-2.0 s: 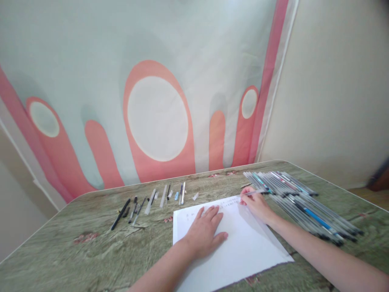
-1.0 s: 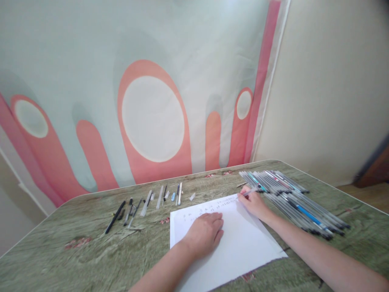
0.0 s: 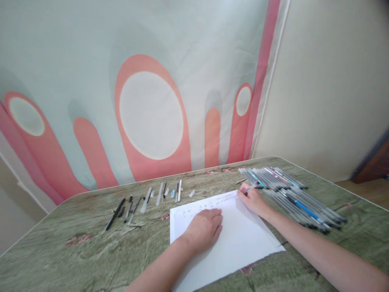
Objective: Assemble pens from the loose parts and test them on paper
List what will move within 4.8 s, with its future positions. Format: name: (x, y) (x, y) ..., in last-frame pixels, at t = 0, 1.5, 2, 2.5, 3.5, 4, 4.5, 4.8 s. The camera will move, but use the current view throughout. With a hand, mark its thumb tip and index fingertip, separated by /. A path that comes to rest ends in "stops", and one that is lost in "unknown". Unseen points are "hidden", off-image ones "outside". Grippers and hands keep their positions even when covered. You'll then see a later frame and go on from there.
clear pen with black end: (251, 187) (252, 188) (252, 191) (251, 194) (250, 195) (235, 215) (230, 209) (220, 193)
left hand: (222, 228)/(225, 221) (222, 227)/(226, 220) (219, 224)/(222, 221) (191, 202)/(196, 197) (190, 199)/(190, 198) (191, 192)/(191, 194) (196, 189)/(196, 191) (196, 198)/(192, 198)
right hand: (240, 192)/(242, 195) (242, 191)/(243, 194) (239, 192)/(240, 195) (237, 195)/(238, 196) (237, 196)/(237, 196) (230, 216)/(220, 207) (223, 209)/(214, 202) (216, 189)/(210, 192)

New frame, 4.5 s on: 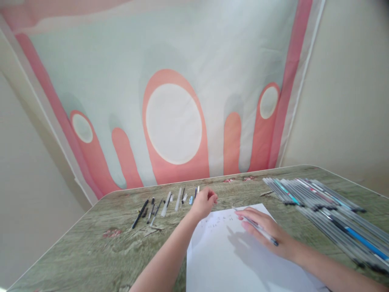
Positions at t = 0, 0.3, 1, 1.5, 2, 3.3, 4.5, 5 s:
clear pen with black end: (255, 225) (243, 205) (240, 212) (238, 221) (235, 224) (230, 230) stops
translucent pen cap: (215, 200) (210, 205) (211, 211) stops
left hand: (215, 197)/(215, 199) (215, 207)/(212, 206) (210, 210)/(206, 207) (206, 207)/(203, 200) (209, 208)/(205, 202) (205, 206)/(206, 203) (206, 206)/(207, 208) (206, 207)/(207, 208)
right hand: (246, 224)/(236, 214) (237, 201)/(230, 202) (240, 210)/(233, 209) (236, 220)/(228, 215) (233, 227)/(224, 217) (231, 239)/(221, 224) stops

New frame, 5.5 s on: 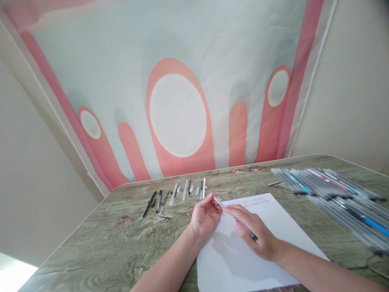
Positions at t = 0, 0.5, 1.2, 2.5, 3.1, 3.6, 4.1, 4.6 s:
clear pen with black end: (235, 217) (235, 217) (237, 218) (238, 206) (240, 196) (239, 197) (238, 198) (235, 199)
left hand: (212, 196)/(213, 197) (213, 197)/(213, 197) (215, 198)/(214, 199) (217, 205)/(220, 199) (213, 197)/(214, 194) stops
right hand: (238, 225)/(224, 211) (238, 226)/(224, 210) (239, 226)/(226, 210) (240, 210)/(233, 202) (246, 196)/(242, 196) (247, 196)/(242, 196) (246, 196)/(241, 197) (241, 199)/(237, 199)

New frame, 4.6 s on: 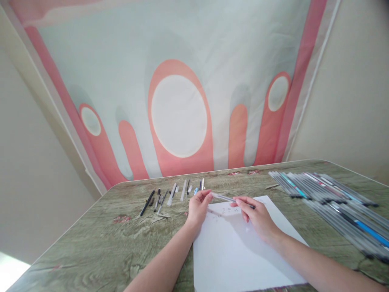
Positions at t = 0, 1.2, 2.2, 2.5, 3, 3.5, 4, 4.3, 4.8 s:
clear pen with black end: (233, 200) (227, 206) stops
left hand: (212, 195)/(211, 192) (221, 201)/(209, 191) (221, 201)/(209, 192) (221, 201)/(209, 191) (210, 193)/(207, 191) (210, 194)/(208, 191) (212, 194)/(209, 191) (210, 193)/(208, 191) (209, 193)/(207, 192)
right hand: (239, 200)/(235, 200) (231, 210)/(232, 220) stops

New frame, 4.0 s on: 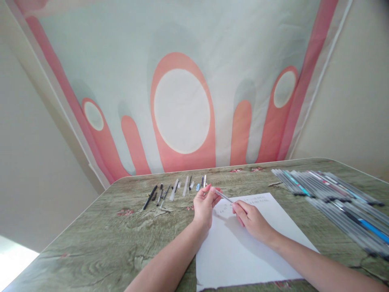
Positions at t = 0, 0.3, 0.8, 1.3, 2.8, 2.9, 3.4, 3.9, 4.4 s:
clear pen with black end: (230, 201) (228, 201) (227, 202) (227, 202) (225, 203) (225, 203) (225, 198) (258, 176) (288, 178)
translucent pen cap: (216, 191) (215, 192) (214, 191) (213, 190) (212, 193) (211, 191) (207, 188) (244, 166) (278, 170)
left hand: (214, 190)/(211, 187) (212, 189)/(210, 187) (211, 188)/(209, 187) (207, 186)/(219, 189) (211, 189)/(219, 199) (212, 189)/(220, 199) (206, 185)/(216, 191) (209, 185)/(217, 187) (216, 190)/(214, 197)
right hand: (235, 206)/(236, 216) (233, 205)/(233, 215) (233, 205)/(234, 217) (232, 207)/(230, 211) (232, 208)/(233, 217) (232, 207)/(233, 216) (235, 204)/(233, 208) (265, 183)/(263, 185) (291, 183)/(293, 185)

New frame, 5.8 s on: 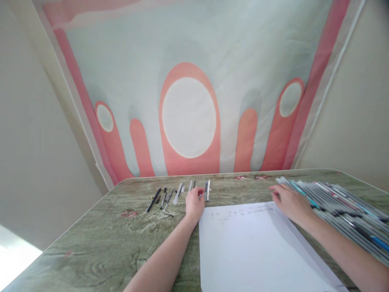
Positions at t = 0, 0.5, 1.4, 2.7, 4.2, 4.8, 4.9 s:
white pen barrel: (208, 191) (208, 191) (208, 189) (207, 192) (205, 189) (235, 196) (236, 196)
purple ink refill: (206, 189) (206, 189) (206, 189) (203, 191) (205, 186) (234, 193) (233, 193)
left hand: (203, 195)/(204, 192) (199, 192)/(200, 190) (211, 199)/(212, 197) (200, 201)/(202, 199) (198, 198)/(200, 199) (228, 207)/(230, 207) (229, 209)/(230, 211)
right hand: (274, 194)/(270, 190) (239, 207)/(233, 206) (226, 217)/(221, 219) (227, 219)/(222, 221) (227, 219)/(222, 221) (233, 200)/(228, 197) (233, 200)/(228, 198)

